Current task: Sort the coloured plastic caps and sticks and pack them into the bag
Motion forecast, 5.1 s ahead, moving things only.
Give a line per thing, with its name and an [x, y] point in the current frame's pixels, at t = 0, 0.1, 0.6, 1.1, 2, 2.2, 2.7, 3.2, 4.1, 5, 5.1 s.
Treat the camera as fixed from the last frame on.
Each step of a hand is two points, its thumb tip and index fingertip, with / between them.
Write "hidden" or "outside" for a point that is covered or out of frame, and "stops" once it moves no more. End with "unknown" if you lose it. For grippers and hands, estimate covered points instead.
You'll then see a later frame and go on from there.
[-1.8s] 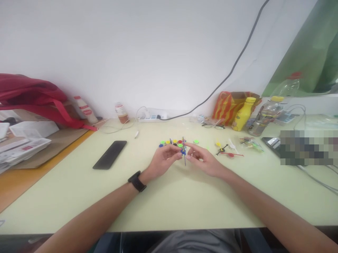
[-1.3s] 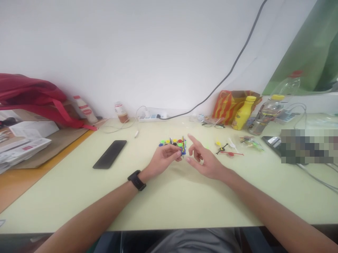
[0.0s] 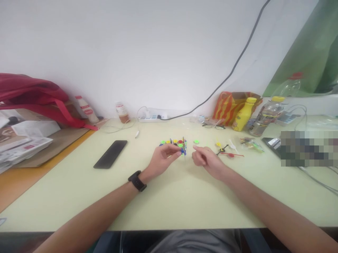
right hand: [193, 146]/[203, 163] [194, 145]/[203, 160] [186, 158]/[187, 150] [195, 144]/[197, 162] [189, 152]/[188, 143] [193, 150]/[201, 167] [192, 146]/[190, 148] [186, 156]/[188, 152] [195, 143]/[202, 159] [192, 151]/[201, 166] [190, 152]/[195, 160]

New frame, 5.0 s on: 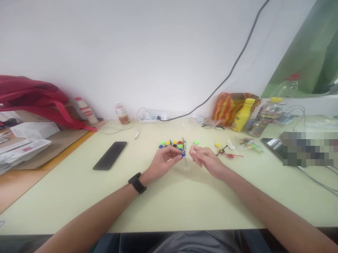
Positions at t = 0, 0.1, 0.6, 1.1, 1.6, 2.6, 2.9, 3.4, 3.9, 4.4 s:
blue arrow stick with blue cap: [184, 155] [184, 155] [184, 155] [185, 155] [184, 154] [183, 155] [184, 154] [184, 156] [180, 166] [182, 168]
left hand: [182, 158]/[182, 155] [182, 158]/[182, 155] [183, 158]/[182, 155] [183, 158]/[182, 155] [183, 158]/[182, 155] [183, 158]/[181, 155] [182, 158]/[181, 155] [183, 159]/[182, 156] [185, 166]/[185, 162] [184, 172]/[181, 172]
right hand: [192, 151]/[201, 166] [189, 153]/[195, 161] [189, 153]/[187, 142] [187, 155]/[191, 157] [189, 153]/[186, 145] [189, 157]/[187, 143] [192, 149]/[198, 163] [185, 159]/[186, 154] [184, 168]/[185, 171] [184, 171]/[185, 172]

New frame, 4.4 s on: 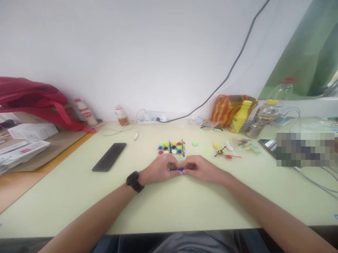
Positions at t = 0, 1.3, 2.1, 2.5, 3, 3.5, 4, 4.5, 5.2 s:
green plastic cap: [195, 143] [195, 143] [195, 143] [195, 143] [196, 153] [191, 158] [184, 156] stops
green arrow stick: hidden [206, 150] hidden hidden hidden [193, 155] [184, 155] [180, 155] [182, 159]
left hand: [183, 173]/[180, 173] [180, 166]/[184, 163] [182, 168]/[183, 163] [178, 159]/[182, 157] [180, 160]/[182, 158] [180, 159]/[182, 158] [184, 160]/[185, 157] [184, 163]/[185, 155] [183, 163]/[187, 156]
right hand: [183, 172]/[184, 173] [210, 148]/[208, 148] [206, 148]/[202, 143] [205, 147]/[200, 145] [205, 151]/[202, 152] [194, 160]/[194, 159] [186, 161]/[185, 158] [188, 156]/[183, 155] [186, 161]/[185, 160]

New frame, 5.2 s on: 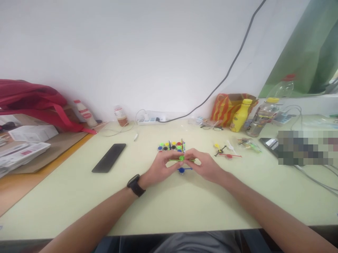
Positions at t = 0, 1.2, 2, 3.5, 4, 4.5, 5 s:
left hand: [183, 164]/[187, 156] [184, 165]/[185, 161] [182, 158]/[181, 150] [182, 159]/[181, 153] [182, 159]/[181, 153] [182, 159]/[181, 153] [181, 157]/[179, 152]
right hand: [186, 161]/[185, 160] [188, 153]/[187, 152] [190, 154]/[184, 143] [189, 156]/[190, 139] [192, 151]/[190, 151] [185, 158]/[188, 154] [189, 151]/[190, 139]

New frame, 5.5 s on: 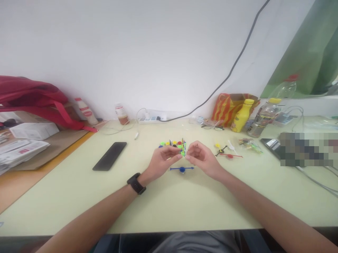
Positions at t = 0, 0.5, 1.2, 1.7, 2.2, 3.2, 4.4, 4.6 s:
blue arrow stick with blue cap: [182, 169] [182, 169] [182, 169] [182, 169] [182, 169] [193, 169] [206, 153] [208, 151]
green plastic cap: [183, 153] [183, 154] [183, 155] [183, 154] [182, 154] [185, 171] [205, 152] [206, 153]
green arrow stick: [184, 154] [183, 155] [184, 157] [185, 155] [183, 154] [184, 173] [207, 154] [210, 156]
left hand: [182, 157]/[181, 153] [182, 157]/[181, 153] [183, 158]/[182, 153] [182, 157]/[182, 153] [181, 156]/[181, 150] [184, 175]/[184, 173] [185, 172]/[188, 172] [186, 169]/[188, 173]
right hand: [187, 157]/[190, 154] [190, 155]/[190, 156] [186, 158]/[187, 154] [193, 149]/[201, 164] [186, 160]/[188, 159] [194, 162]/[193, 163] [205, 149]/[205, 146] [204, 146]/[207, 150]

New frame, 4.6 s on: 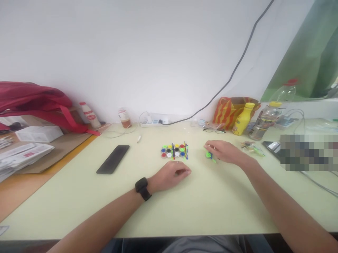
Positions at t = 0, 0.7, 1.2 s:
left hand: [189, 172]/[190, 176] [189, 173]/[190, 176] [186, 166]/[186, 170]
right hand: [206, 149]/[209, 153] [215, 137]/[214, 137] [219, 125]/[218, 125]

